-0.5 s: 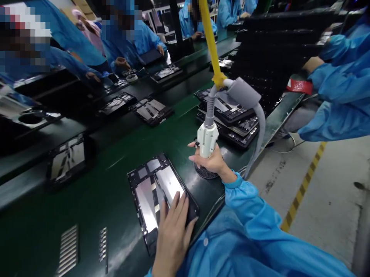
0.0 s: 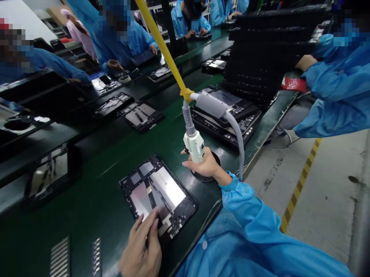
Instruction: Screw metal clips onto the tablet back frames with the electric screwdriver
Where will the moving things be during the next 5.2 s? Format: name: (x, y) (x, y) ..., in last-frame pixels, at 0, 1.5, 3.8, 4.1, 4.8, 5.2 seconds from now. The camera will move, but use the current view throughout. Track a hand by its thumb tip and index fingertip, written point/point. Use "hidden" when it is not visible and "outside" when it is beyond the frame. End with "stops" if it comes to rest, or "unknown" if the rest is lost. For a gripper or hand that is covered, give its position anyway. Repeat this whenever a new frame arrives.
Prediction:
white electric screwdriver: (195, 148) (108, 184) (196, 143) (197, 143) (147, 155) (128, 164)
short strip of metal clips: (97, 256) (97, 256) hidden hidden (94, 267) (94, 267)
left hand: (153, 224)/(154, 209) (135, 204)/(131, 205) unknown
right hand: (180, 164)/(181, 157) (84, 220)/(87, 202) (181, 158)/(183, 153) (181, 158)/(183, 152) (116, 187)/(120, 172) (113, 189)/(114, 176)

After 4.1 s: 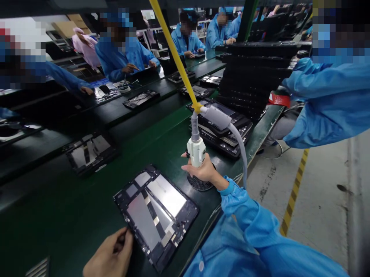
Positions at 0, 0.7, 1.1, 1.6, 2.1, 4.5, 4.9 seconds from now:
white electric screwdriver: (197, 152) (149, 163) (128, 173) (113, 178) (113, 179) (133, 180) (190, 142)
left hand: (130, 235)/(127, 234) (131, 221)/(136, 217) (90, 243)/(91, 234) (102, 240)/(111, 230) (97, 247)/(112, 232) unknown
right hand: (180, 167)/(182, 161) (116, 197)/(120, 181) (110, 200)/(112, 186) (91, 210)/(93, 189) (94, 208)/(96, 201) (129, 195)/(136, 189) (171, 159)/(174, 152)

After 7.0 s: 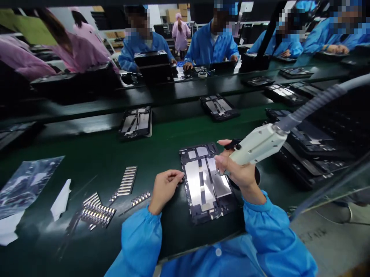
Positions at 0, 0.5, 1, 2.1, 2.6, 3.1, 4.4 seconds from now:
white electric screwdriver: (257, 146) (190, 142) (184, 146) (273, 152) (252, 149) (250, 150) (195, 139)
short strip of metal clips: (140, 199) (140, 199) (140, 199) (153, 199) (151, 194) (149, 190) (151, 197)
left hand: (185, 174)/(183, 176) (185, 170)/(182, 168) (184, 171)/(182, 167) (149, 204)/(144, 204) unknown
right hand: (216, 156)/(221, 143) (167, 157)/(171, 145) (165, 160)/(168, 155) (240, 157)/(246, 153) (230, 155)/(234, 153) (230, 155)/(233, 151) (175, 152)/(178, 146)

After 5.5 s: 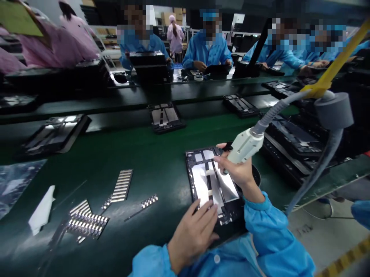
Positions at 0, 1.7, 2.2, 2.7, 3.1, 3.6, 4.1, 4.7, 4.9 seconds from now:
white electric screwdriver: (245, 147) hidden (198, 154) (277, 148) (269, 149) (263, 149) (287, 147) (199, 145) (194, 147)
black tablet back frame with silver panels: hidden hidden hidden (198, 191) (203, 189) (205, 183) (209, 187) stops

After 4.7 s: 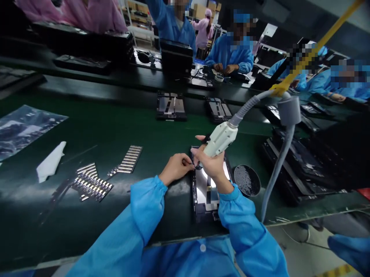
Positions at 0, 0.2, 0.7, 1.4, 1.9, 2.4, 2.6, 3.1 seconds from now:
white electric screwdriver: (220, 140) (213, 140) (211, 144) (223, 144) (223, 145) (222, 145) (221, 146) (217, 136)
left hand: (194, 167)/(192, 166) (194, 167)/(191, 165) (194, 166)/(191, 165) (196, 176)/(194, 173) (194, 174)/(191, 175) (193, 174)/(192, 174) (193, 174)/(191, 175) (194, 178)/(188, 173)
right hand: (192, 149)/(197, 137) (186, 149)/(192, 136) (183, 152)/(189, 141) (193, 152)/(198, 141) (193, 153)/(197, 141) (192, 153)/(196, 141) (190, 154)/(195, 142) (190, 145)/(195, 133)

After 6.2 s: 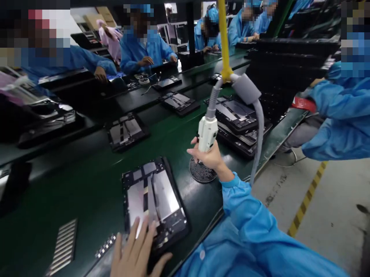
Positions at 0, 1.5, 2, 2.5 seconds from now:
white electric screwdriver: (207, 135) (217, 138) (176, 152) (145, 157)
black tablet back frame with silver panels: (154, 205) (172, 183) stops
short strip of metal clips: (106, 246) (106, 246) (109, 250) (115, 237)
left hand: (165, 249)/(157, 221) (143, 240)/(140, 225) (105, 255)/(102, 254) (102, 245)/(106, 251)
right hand: (186, 150)/(191, 145) (190, 151)/(199, 157) (147, 180)/(152, 156) (119, 191)/(123, 167)

